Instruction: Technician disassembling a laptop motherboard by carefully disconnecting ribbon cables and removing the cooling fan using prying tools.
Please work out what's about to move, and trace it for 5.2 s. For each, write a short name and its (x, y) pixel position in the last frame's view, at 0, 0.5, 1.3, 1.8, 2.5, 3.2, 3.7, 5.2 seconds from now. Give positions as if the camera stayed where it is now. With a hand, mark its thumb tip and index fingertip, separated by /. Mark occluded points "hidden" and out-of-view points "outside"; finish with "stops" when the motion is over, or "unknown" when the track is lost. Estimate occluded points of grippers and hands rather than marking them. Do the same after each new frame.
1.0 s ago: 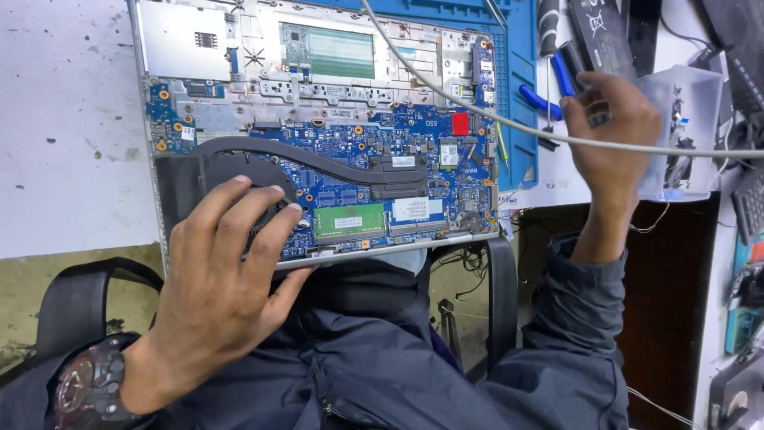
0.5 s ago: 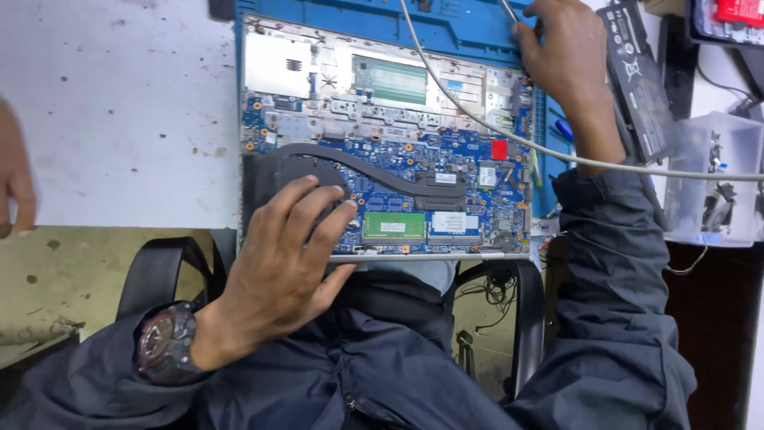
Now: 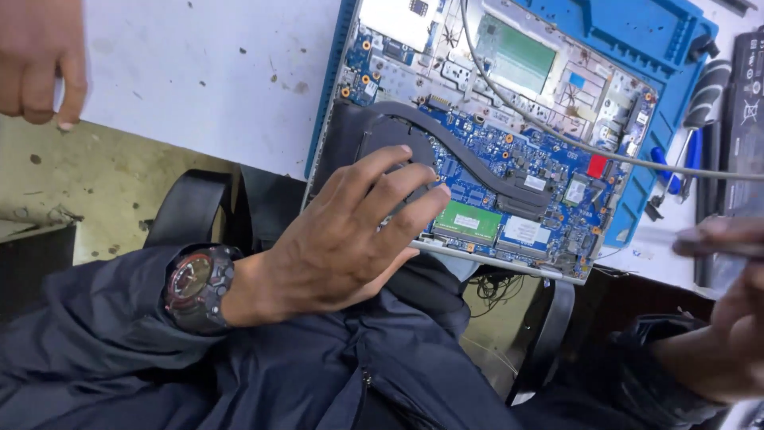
long metal tweezers: (722, 248) (557, 255) (546, 234) (547, 232) (554, 234) (556, 226) (561, 169) (616, 326)
left hand: (422, 242)/(443, 196) (425, 239)/(446, 197) (425, 231)/(450, 194) (425, 228)/(450, 194) (423, 223)/(448, 192) (428, 227)/(448, 192) (420, 216)/(446, 188) (432, 244)/(444, 204)
right hand: outside/(721, 243) (500, 253)/(523, 230) (486, 238)/(511, 210) (486, 239)/(516, 210) (495, 238)/(516, 209) (492, 233)/(514, 207) (503, 199)/(527, 174) (581, 291)/(567, 270)

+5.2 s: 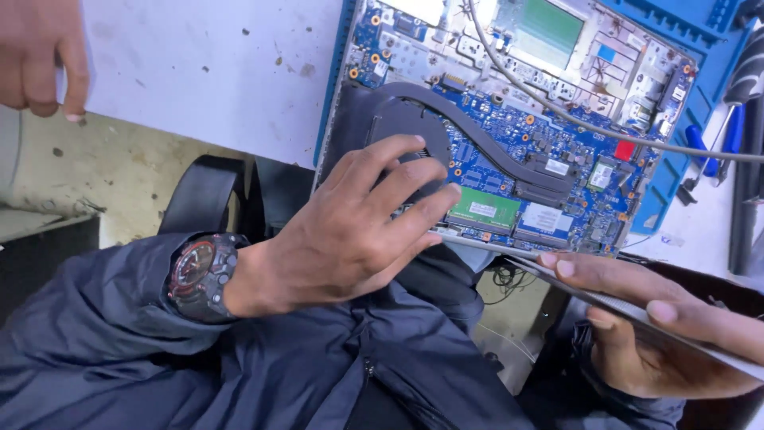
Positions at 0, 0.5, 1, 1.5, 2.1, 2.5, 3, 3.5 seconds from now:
long metal tweezers: (639, 320) (664, 324) (650, 315) (654, 313) (650, 308) (641, 310) (641, 304) outside
left hand: (439, 234)/(452, 191) (439, 193)/(434, 226) (457, 212)/(473, 141) (424, 204)/(482, 108) (420, 215)/(453, 114) (398, 206)/(416, 125) (408, 212)/(431, 111) (444, 192)/(440, 185)
right hand: (601, 282)/(585, 260) (591, 312)/(646, 293) (586, 308)/(633, 286) (590, 305)/(646, 279) (588, 302)/(642, 277) (582, 307)/(630, 282) (582, 303)/(630, 278) (757, 266)/outside

